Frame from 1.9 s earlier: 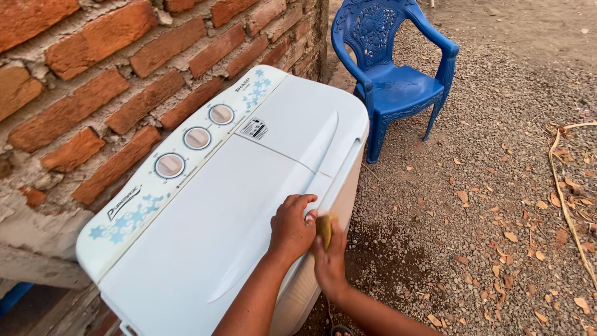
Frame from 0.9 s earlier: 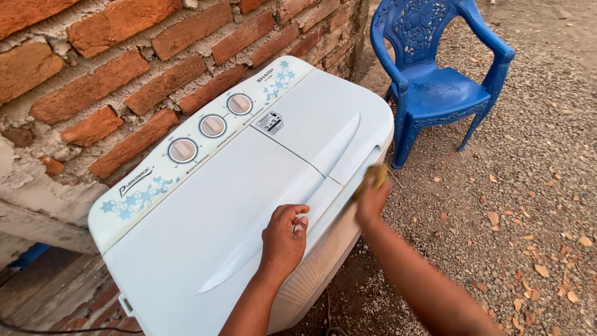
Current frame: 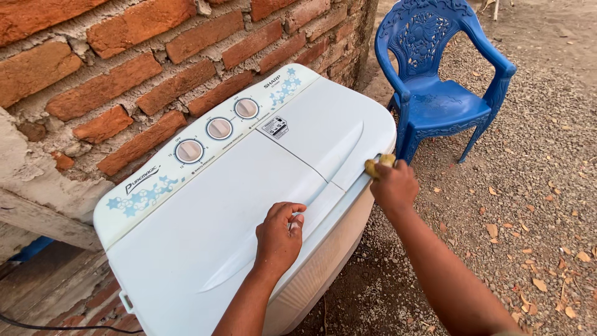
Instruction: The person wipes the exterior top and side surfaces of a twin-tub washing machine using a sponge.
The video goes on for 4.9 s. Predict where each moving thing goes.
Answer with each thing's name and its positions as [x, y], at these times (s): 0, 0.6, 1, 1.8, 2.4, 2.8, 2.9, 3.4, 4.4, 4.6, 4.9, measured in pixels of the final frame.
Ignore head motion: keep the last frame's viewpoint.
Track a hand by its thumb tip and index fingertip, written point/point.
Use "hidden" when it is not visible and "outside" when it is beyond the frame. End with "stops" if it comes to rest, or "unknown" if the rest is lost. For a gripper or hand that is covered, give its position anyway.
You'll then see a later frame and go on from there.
yellow sponge: [379, 165] [283, 275] [272, 308] [163, 319] [167, 329] [170, 335] outside [225, 289] [292, 214] [350, 141] [326, 174]
left hand: [299, 218]/[303, 212] [269, 244]/[275, 237] [233, 269]/[240, 262] [135, 289]/[141, 279] [80, 297]/[85, 289] [96, 290]/[104, 282] [99, 287]/[107, 279] [157, 276]/[163, 267] [284, 223]/[284, 217] [299, 217]/[299, 207] [309, 194]/[307, 177]
right hand: [377, 180]/[376, 166] [285, 295]/[273, 279] [269, 329]/[262, 309] [172, 326]/[169, 316] [124, 302]/[125, 286] outside outside [242, 294]/[223, 291] [316, 212]/[300, 209] [358, 153]/[342, 145] [343, 164]/[329, 168]

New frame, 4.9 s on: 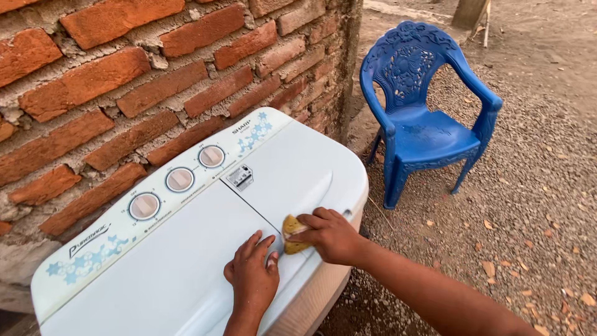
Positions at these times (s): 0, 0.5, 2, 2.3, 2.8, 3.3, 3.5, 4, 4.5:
yellow sponge: [295, 234] [303, 206] [288, 118] [344, 150] [319, 140] [328, 150] [376, 183] [364, 192] [367, 206]
left hand: [274, 259]/[272, 239] [274, 207]/[273, 194] [268, 161]/[267, 156] [272, 158]/[272, 153] [281, 155]/[281, 150] [300, 150]/[300, 146] [308, 154]/[309, 150] [327, 163]/[329, 159] [319, 186]/[321, 182]
right hand: [314, 223]/[299, 227] [322, 201]/[304, 197] [292, 125]/[289, 129] [339, 151]/[336, 154] [318, 146]/[316, 147] [325, 150]/[332, 156] [361, 171]/[359, 179] [364, 190]/[358, 191] [367, 207]/[367, 203]

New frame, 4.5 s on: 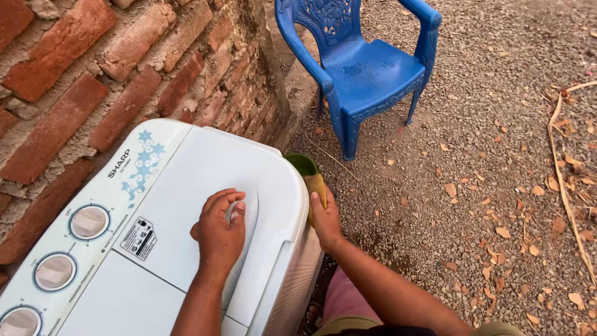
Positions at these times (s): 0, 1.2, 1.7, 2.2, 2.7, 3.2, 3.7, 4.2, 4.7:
yellow sponge: [315, 192] [306, 180] [303, 164] [315, 181] [311, 224] [298, 272] [233, 300] [115, 305] [79, 286]
left hand: [241, 208]/[244, 200] [275, 214]/[272, 201] [276, 212]/[274, 198] [276, 210]/[275, 197] [281, 222]/[271, 199] [285, 233]/[281, 213] outside/[220, 333] outside outside
right hand: [315, 196]/[315, 187] [311, 189]/[309, 174] [308, 174]/[304, 163] [316, 193]/[317, 180] [305, 236]/[316, 217] [288, 290]/[305, 266] [230, 332]/[237, 297] [129, 329]/[111, 309] [97, 309]/[74, 295]

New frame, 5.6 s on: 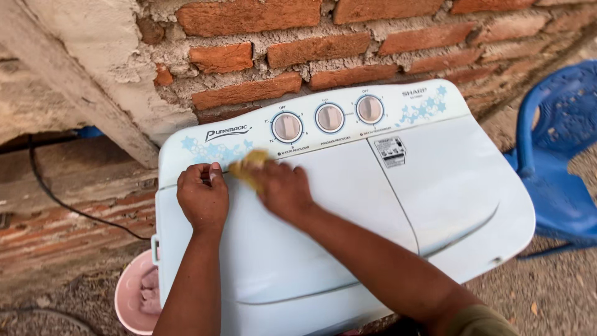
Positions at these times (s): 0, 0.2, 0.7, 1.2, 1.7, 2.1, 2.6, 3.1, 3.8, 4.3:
yellow sponge: [249, 168] [241, 151] [234, 127] [332, 170] [356, 200] [290, 243] [301, 239] [265, 244] [342, 233] [352, 286]
left hand: [214, 165]/[210, 170] [206, 156]/[207, 162] [197, 156]/[201, 159] [196, 154]/[200, 159] [205, 155]/[206, 159] [219, 187]/[216, 185] [249, 217]/[250, 196] [256, 197]/[264, 182] [254, 169]/[261, 164] [267, 172]/[271, 167]
right hand: [260, 194]/[247, 167] [247, 180]/[238, 149] [232, 158]/[230, 124] [317, 192]/[328, 171] [337, 223]/[346, 197] [305, 265]/[298, 246] [315, 264]/[308, 244] [289, 264]/[286, 245] [332, 259]/[341, 244] [340, 303]/[358, 289]

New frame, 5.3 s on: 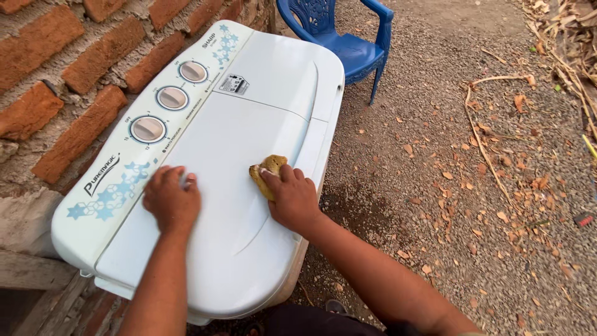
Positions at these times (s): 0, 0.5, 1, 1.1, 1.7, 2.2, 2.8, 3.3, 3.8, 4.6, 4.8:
yellow sponge: [268, 175] [245, 149] [225, 143] [236, 146] [258, 155] [246, 143] [267, 144] [252, 168] [245, 181] [265, 167] [248, 134]
left hand: [194, 179]/[186, 173] [252, 145]/[219, 126] [239, 157]/[235, 139] [250, 161]/[246, 144] [253, 160]/[250, 145] [247, 148]/[246, 137] [265, 153]/[266, 137] [233, 155]/[248, 145] [253, 170]/[246, 145] [271, 180]/[274, 166] [258, 147]/[261, 138]
right hand: [276, 198]/[267, 172] [270, 160]/[255, 155] [283, 167]/[275, 152] [282, 166]/[273, 151] [282, 163]/[274, 148] [283, 160]/[279, 149] stops

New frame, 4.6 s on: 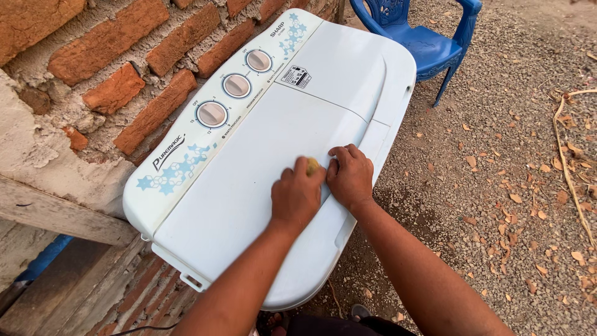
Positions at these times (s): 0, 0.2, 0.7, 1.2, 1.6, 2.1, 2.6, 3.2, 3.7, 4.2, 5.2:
yellow sponge: [312, 168] [301, 132] [310, 135] [315, 143] [299, 133] [302, 137] [304, 136] [315, 154] [318, 157] [317, 165] [332, 167]
left hand: [315, 182]/[321, 169] [308, 147]/[312, 138] [317, 146]/[317, 125] [312, 155]/[315, 130] [304, 147]/[304, 126] [303, 152]/[305, 127] [306, 148]/[308, 127] [306, 161]/[311, 137] [309, 165]/[314, 141] [313, 178]/[314, 152] [318, 174]/[324, 157]

